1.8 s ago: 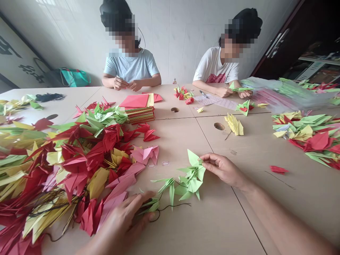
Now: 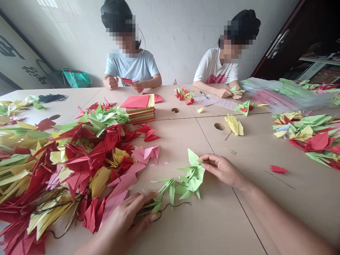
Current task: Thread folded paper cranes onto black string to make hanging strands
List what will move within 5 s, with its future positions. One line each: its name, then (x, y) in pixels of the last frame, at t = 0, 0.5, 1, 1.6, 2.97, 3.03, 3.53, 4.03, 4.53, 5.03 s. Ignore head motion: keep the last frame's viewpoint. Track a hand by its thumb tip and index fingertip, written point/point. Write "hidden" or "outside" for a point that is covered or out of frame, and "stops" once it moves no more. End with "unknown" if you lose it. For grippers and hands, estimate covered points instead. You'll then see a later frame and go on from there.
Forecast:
strand of green paper cranes on black string: (186, 181) (187, 182) (158, 209) (139, 203) (142, 211) (143, 210) (140, 213) (141, 216) (141, 215) (137, 213)
left hand: (153, 212)/(158, 196) (157, 209)/(162, 189) (157, 178)/(172, 150) (138, 186)/(154, 161) (145, 190)/(143, 174) (144, 188)/(141, 173) (147, 183)/(138, 170) (146, 180)/(141, 178) (143, 177)/(141, 178) (132, 170)/(139, 164)
right hand: (201, 163)/(198, 165) (200, 164)/(196, 167) (177, 168)/(168, 172) (169, 169)/(162, 175) (165, 178)/(150, 170) (168, 176)/(153, 164) (165, 206)/(149, 203) unknown

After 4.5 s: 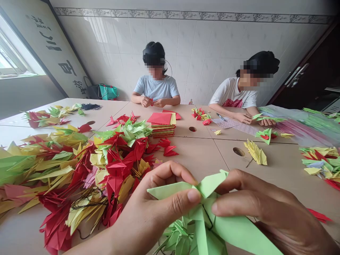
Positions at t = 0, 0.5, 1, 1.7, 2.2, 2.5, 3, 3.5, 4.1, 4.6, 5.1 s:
strand of green paper cranes on black string: (202, 221) (201, 218) (201, 216) (197, 211) (196, 206) (198, 202) (202, 198) (202, 204) (199, 195) (198, 190) (192, 184)
left hand: (200, 189)/(193, 190) (192, 183)/(189, 178) (190, 183)/(193, 169) (185, 175)/(196, 160) (204, 195)/(209, 180) (202, 186)/(206, 169) (200, 182)/(200, 176) (198, 179)/(203, 182) (191, 171)/(202, 173) (190, 174)/(199, 169) (179, 161)/(195, 169)
right hand: (220, 233)/(209, 225) (223, 219)/(212, 212) unknown

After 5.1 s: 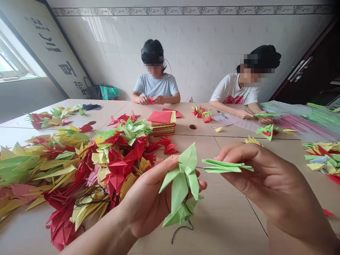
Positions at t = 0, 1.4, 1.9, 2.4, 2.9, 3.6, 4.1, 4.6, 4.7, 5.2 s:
strand of green paper cranes on black string: (190, 180) (191, 181) (195, 184) (198, 181) (201, 176) (201, 181) (198, 183) (201, 188) (203, 186) (221, 177)
left hand: (178, 158)/(194, 165) (178, 158)/(190, 162) (188, 163)/(192, 171) (187, 165)/(195, 165) (204, 186)/(205, 159) (201, 190)/(204, 167) (198, 181)/(197, 181) (203, 184)/(196, 186) (202, 182)/(198, 183) (200, 210)/(219, 178)
right hand: (224, 170)/(227, 168) (228, 177)/(233, 173) (208, 175)/(213, 170) (204, 168)/(206, 163) (202, 173)/(204, 162) (211, 171)/(215, 176) (214, 171)/(211, 174) (197, 181)/(205, 196) (201, 175)/(207, 194) (223, 162)/(228, 186)

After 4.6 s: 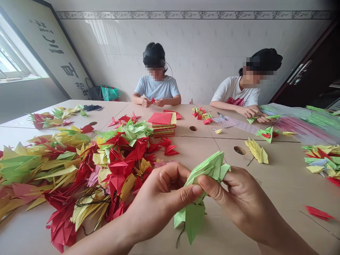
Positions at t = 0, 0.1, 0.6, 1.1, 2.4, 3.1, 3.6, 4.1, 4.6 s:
strand of green paper cranes on black string: (201, 188) (203, 187) (220, 178) (219, 183) (219, 184) (211, 181) (209, 183) (212, 179) (209, 180)
left hand: (202, 184)/(196, 186) (202, 183)/(198, 184) (199, 210)/(218, 179) (212, 213)/(219, 198) (197, 177)/(196, 184) (191, 169)/(199, 185) (190, 179)/(194, 172) (210, 201)/(209, 176) (202, 190)/(190, 192)
right hand: (197, 182)/(204, 197) (200, 176)/(207, 194) (222, 163)/(228, 187) (223, 163)/(224, 187) (241, 174)/(233, 185) (215, 175)/(216, 180) (216, 174)/(219, 175) (212, 173)/(216, 175) (216, 182)/(210, 185)

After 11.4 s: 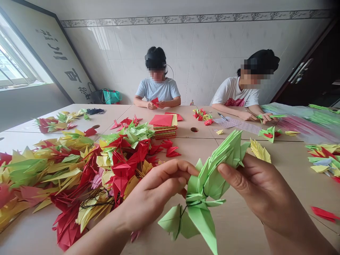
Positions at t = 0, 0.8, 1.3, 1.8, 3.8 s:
strand of green paper cranes on black string: (210, 183) (215, 174) (211, 176) (206, 169) (244, 156)
left hand: (188, 180)/(198, 177) (207, 201)/(204, 185) (210, 203)/(207, 176) (203, 187)/(194, 163) (178, 175)/(175, 153)
right hand: (217, 166)/(217, 174) (217, 163)/(216, 170) (213, 167)/(211, 170) (200, 182)/(198, 170) (237, 152)/(246, 153)

